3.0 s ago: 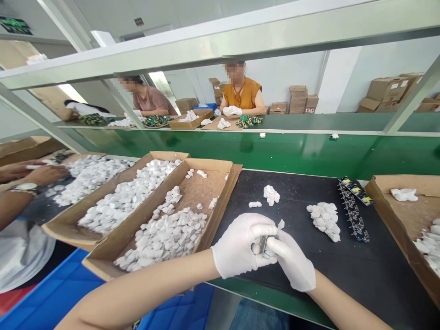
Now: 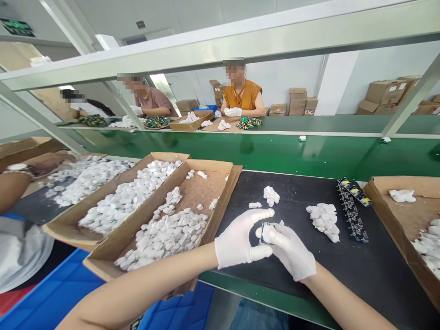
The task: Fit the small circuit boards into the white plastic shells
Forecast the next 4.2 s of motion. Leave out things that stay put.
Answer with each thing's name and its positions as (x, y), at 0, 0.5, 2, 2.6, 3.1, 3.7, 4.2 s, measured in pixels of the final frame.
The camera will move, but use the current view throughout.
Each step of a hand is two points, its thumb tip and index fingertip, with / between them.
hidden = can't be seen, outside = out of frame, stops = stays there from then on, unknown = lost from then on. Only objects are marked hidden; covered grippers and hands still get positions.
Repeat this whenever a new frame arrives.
small circuit board in a white plastic shell: (266, 234) (267, 239) hidden (292, 167) stops
small white plastic piece: (258, 205) (258, 205) (258, 205) (257, 205) (261, 209) (264, 214) (262, 214)
small white plastic piece: (252, 205) (252, 205) (252, 205) (253, 206) (255, 209) (259, 214) (258, 214)
left hand: (268, 247)/(275, 215) (274, 254)/(279, 230) (234, 230)/(241, 219) (255, 208)/(252, 208) (261, 216)/(260, 212) (264, 219)/(264, 213) (262, 209)/(263, 211)
right hand: (264, 230)/(261, 238) (258, 245)/(261, 247) unknown

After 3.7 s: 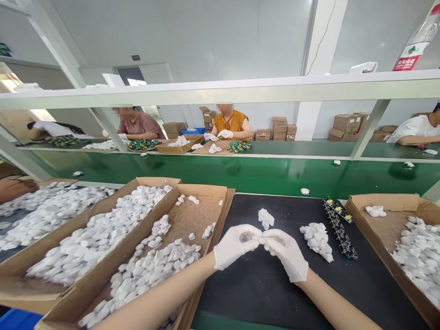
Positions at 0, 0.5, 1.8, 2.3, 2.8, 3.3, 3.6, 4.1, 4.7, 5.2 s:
small circuit board with a yellow component: (238, 250) (238, 250) (238, 250) (238, 250) (242, 255) (246, 261) (248, 265) (263, 270) (267, 276) (266, 274)
white plastic shell: hidden hidden hidden hidden hidden hidden hidden hidden (328, 269) (300, 298)
small white plastic piece: (261, 238) (259, 238) (258, 242) (248, 234) stops
small white plastic piece: (257, 238) (255, 238) (255, 241) (242, 234) stops
left hand: (262, 244)/(261, 237) (259, 233)/(259, 235) (259, 238)/(259, 236) (240, 230)/(245, 221) (246, 243)/(245, 226) (250, 262)/(257, 247) (245, 278)/(253, 251) (259, 276)/(269, 263) (260, 278)/(268, 267) (259, 273)/(270, 263)
right hand: (265, 239)/(262, 237) (266, 237)/(262, 238) (264, 248)/(261, 245) (255, 273)/(246, 266) (286, 271)/(280, 269) (325, 250)/(325, 246) (326, 253)/(328, 248) (331, 249)/(330, 244) (342, 263)/(334, 264) (303, 277)/(297, 268)

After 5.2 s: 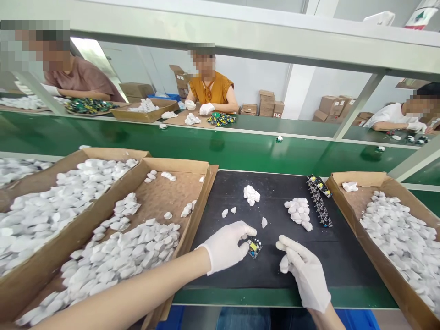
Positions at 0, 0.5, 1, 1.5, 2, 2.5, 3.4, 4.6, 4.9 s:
small circuit board with a yellow component: (253, 247) (252, 246) (247, 226) (237, 215) (241, 224) (249, 224) (253, 231) (251, 237) (250, 236)
white plastic shell: (284, 264) (277, 271) (274, 227) (253, 220) (251, 224) (259, 227) (259, 238) (255, 240) (256, 239)
left hand: (245, 245)/(256, 236) (249, 258)/(256, 238) (243, 233)/(248, 222) (239, 225)/(234, 217) (240, 231)/(237, 224) (249, 234)/(253, 220) (255, 244)/(257, 228) stops
right hand: (288, 247)/(282, 238) (278, 247)/(269, 246) (269, 226)/(269, 214) (250, 220)/(250, 213) (248, 228)/(248, 225) (255, 227)/(248, 235) (253, 231)/(259, 242) (250, 229)/(252, 239) (252, 230)/(252, 239)

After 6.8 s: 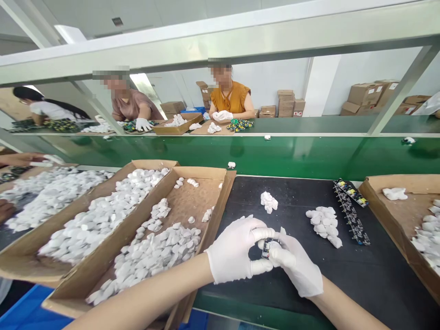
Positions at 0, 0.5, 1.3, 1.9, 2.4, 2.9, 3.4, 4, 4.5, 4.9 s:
small circuit board with a yellow component: (269, 247) (270, 253) (268, 249) (265, 244) (265, 244) (270, 251) (268, 254) (271, 249) (267, 263) (267, 263)
white plastic shell: (274, 250) (275, 256) (273, 252) (269, 251) (269, 247) (273, 256) (270, 258) (278, 248) (271, 270) (270, 271)
left hand: (271, 263)/(277, 239) (274, 267)/(279, 243) (270, 266)/(276, 241) (271, 255)/(274, 235) (279, 264)/(276, 236) (281, 282)/(278, 239) (280, 278)/(275, 248) (274, 284)/(275, 229) (273, 273)/(281, 252) (274, 271)/(283, 252)
right hand: (266, 247)/(265, 252) (266, 248)/(262, 253) (263, 257)/(261, 253) (278, 250)/(271, 260) (273, 246)/(266, 253) (276, 256)/(265, 259) (277, 262)/(260, 265) (275, 251)/(270, 254) (273, 276)/(265, 280) (275, 286)/(265, 290)

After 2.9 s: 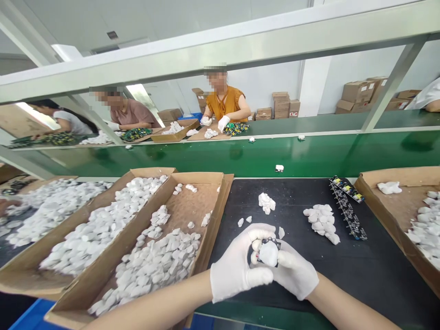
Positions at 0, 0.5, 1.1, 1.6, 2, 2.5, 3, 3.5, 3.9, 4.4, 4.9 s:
small circuit board with a yellow component: (266, 249) (263, 253) (267, 247) (263, 261) (262, 261) (263, 257) (267, 253) hidden hidden hidden (256, 255)
white plastic shell: (269, 254) (266, 256) (274, 246) (266, 268) (265, 269) (264, 265) (261, 260) (258, 265) (258, 260) (263, 246) (264, 255)
left hand: (277, 279)/(274, 238) (276, 275)/(271, 247) (271, 282)/(270, 228) (269, 271)/(276, 250) (270, 269)/(277, 249) (269, 276)/(275, 250) (270, 260)/(277, 257) (266, 251)/(274, 259) (263, 246)/(273, 249) (267, 252)/(275, 236) (270, 259)/(270, 249)
right hand: (271, 254)/(261, 257) (271, 259)/(256, 264) (270, 249)/(266, 253) (268, 273)/(262, 278) (269, 282)/(261, 287) (272, 267)/(267, 283) (256, 270)/(252, 259) (254, 269)/(255, 264) (253, 266)/(258, 271) (264, 249)/(258, 258) (260, 244)/(265, 259)

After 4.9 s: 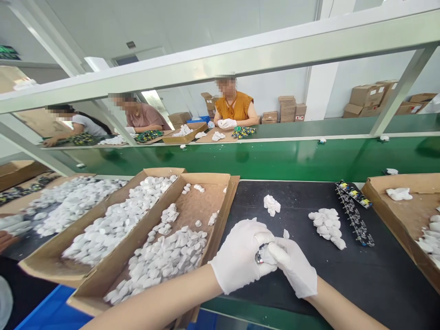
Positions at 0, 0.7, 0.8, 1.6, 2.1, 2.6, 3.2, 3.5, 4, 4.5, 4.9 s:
small circuit board with a yellow component: (261, 255) (263, 254) (263, 251) (265, 252) (264, 251) (262, 246) (261, 249) (264, 260) (261, 247) stops
white plastic shell: (269, 255) (270, 256) (271, 254) (272, 254) (272, 253) (267, 244) (267, 250) (269, 263) (266, 248) stops
left hand: (274, 259)/(275, 249) (276, 266)/(275, 247) (277, 266)/(275, 247) (275, 266)/(276, 247) (277, 266)/(278, 248) (273, 258)/(276, 234) (271, 262)/(277, 238) (277, 286)/(282, 244) (275, 260)/(276, 238) (271, 262)/(278, 239) (277, 263)/(278, 237)
right hand: (265, 243)/(269, 259) (267, 239)/(263, 255) (268, 241)/(260, 253) (267, 246)/(262, 251) (271, 243)/(263, 257) (272, 236)/(264, 252) (272, 249)/(263, 263) (276, 258)/(271, 276) (260, 244)/(254, 256) unknown

